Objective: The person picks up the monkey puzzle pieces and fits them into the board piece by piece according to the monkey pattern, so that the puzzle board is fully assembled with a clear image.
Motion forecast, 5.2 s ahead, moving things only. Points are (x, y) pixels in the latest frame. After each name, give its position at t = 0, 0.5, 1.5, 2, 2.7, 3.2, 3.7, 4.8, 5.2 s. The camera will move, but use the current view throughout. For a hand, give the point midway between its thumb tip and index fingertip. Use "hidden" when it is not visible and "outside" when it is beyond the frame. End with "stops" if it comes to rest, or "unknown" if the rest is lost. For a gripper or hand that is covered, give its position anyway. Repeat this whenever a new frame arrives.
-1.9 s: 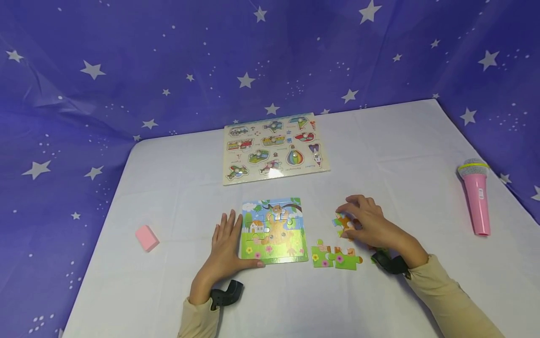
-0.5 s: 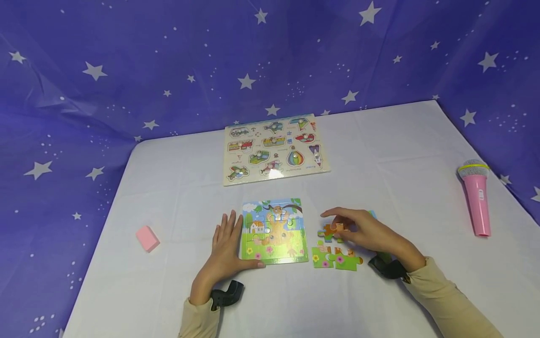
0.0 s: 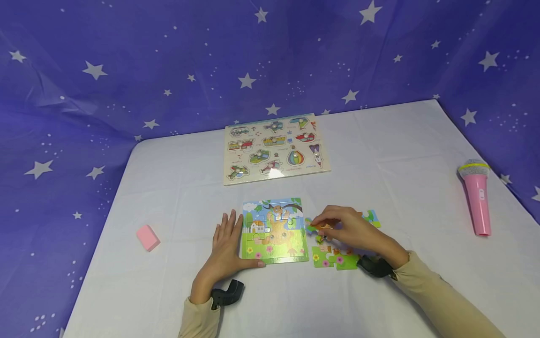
orange and blue monkey center puzzle piece: (320, 230) (286, 228) (278, 229) stops
right hand: (315, 230) (280, 229) (274, 229) (276, 232) (270, 235) (270, 249) (269, 249) (340, 215) (369, 211)

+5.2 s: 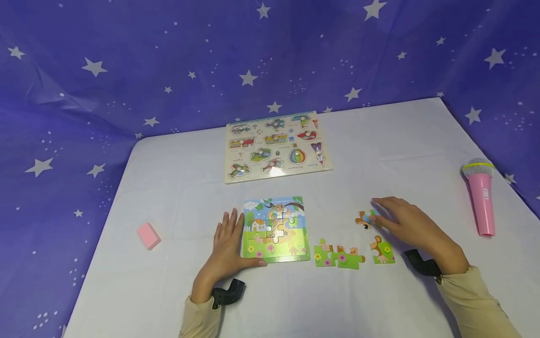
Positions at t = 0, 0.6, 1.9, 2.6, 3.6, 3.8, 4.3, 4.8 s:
blue and green monkey face puzzle piece: (367, 219) (369, 220) (368, 217) (340, 225) (290, 223) stops
right hand: (371, 211) (372, 222) (364, 220) (334, 227) (285, 224) (285, 226) (284, 227) (287, 243)

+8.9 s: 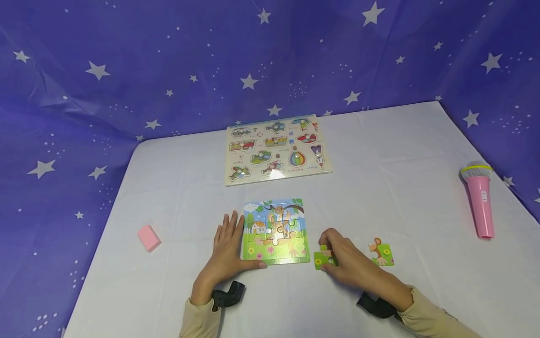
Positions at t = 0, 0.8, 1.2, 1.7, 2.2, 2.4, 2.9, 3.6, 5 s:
green corner puzzle piece with flowers: (323, 258) (319, 257) (319, 256) (296, 252) (258, 244) (257, 244) stops
right hand: (320, 258) (315, 255) (314, 255) (290, 249) (256, 238) (253, 238) (253, 244) (254, 246) (256, 271)

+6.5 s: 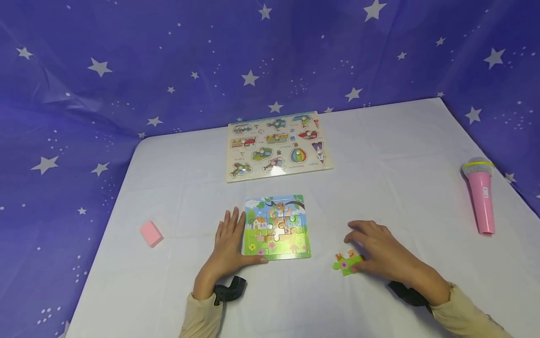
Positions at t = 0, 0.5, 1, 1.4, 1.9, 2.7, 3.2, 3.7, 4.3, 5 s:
green edge puzzle piece with pink flower: (348, 263) (349, 263) (351, 266) (352, 261) (348, 255) (311, 241) (280, 236) (276, 243) stops
right hand: (349, 259) (351, 265) (355, 269) (350, 264) (342, 255) (309, 239) (275, 229) (272, 240) (267, 245) (274, 273)

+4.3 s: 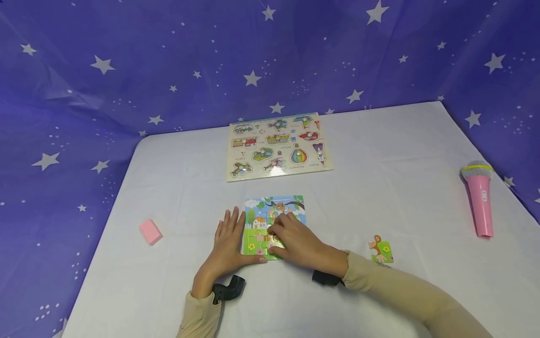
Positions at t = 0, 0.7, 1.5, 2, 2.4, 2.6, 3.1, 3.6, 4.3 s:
right hand: (267, 244) (273, 272) (290, 260) (348, 229) (375, 233) (376, 239) (374, 249) (371, 244) (362, 249)

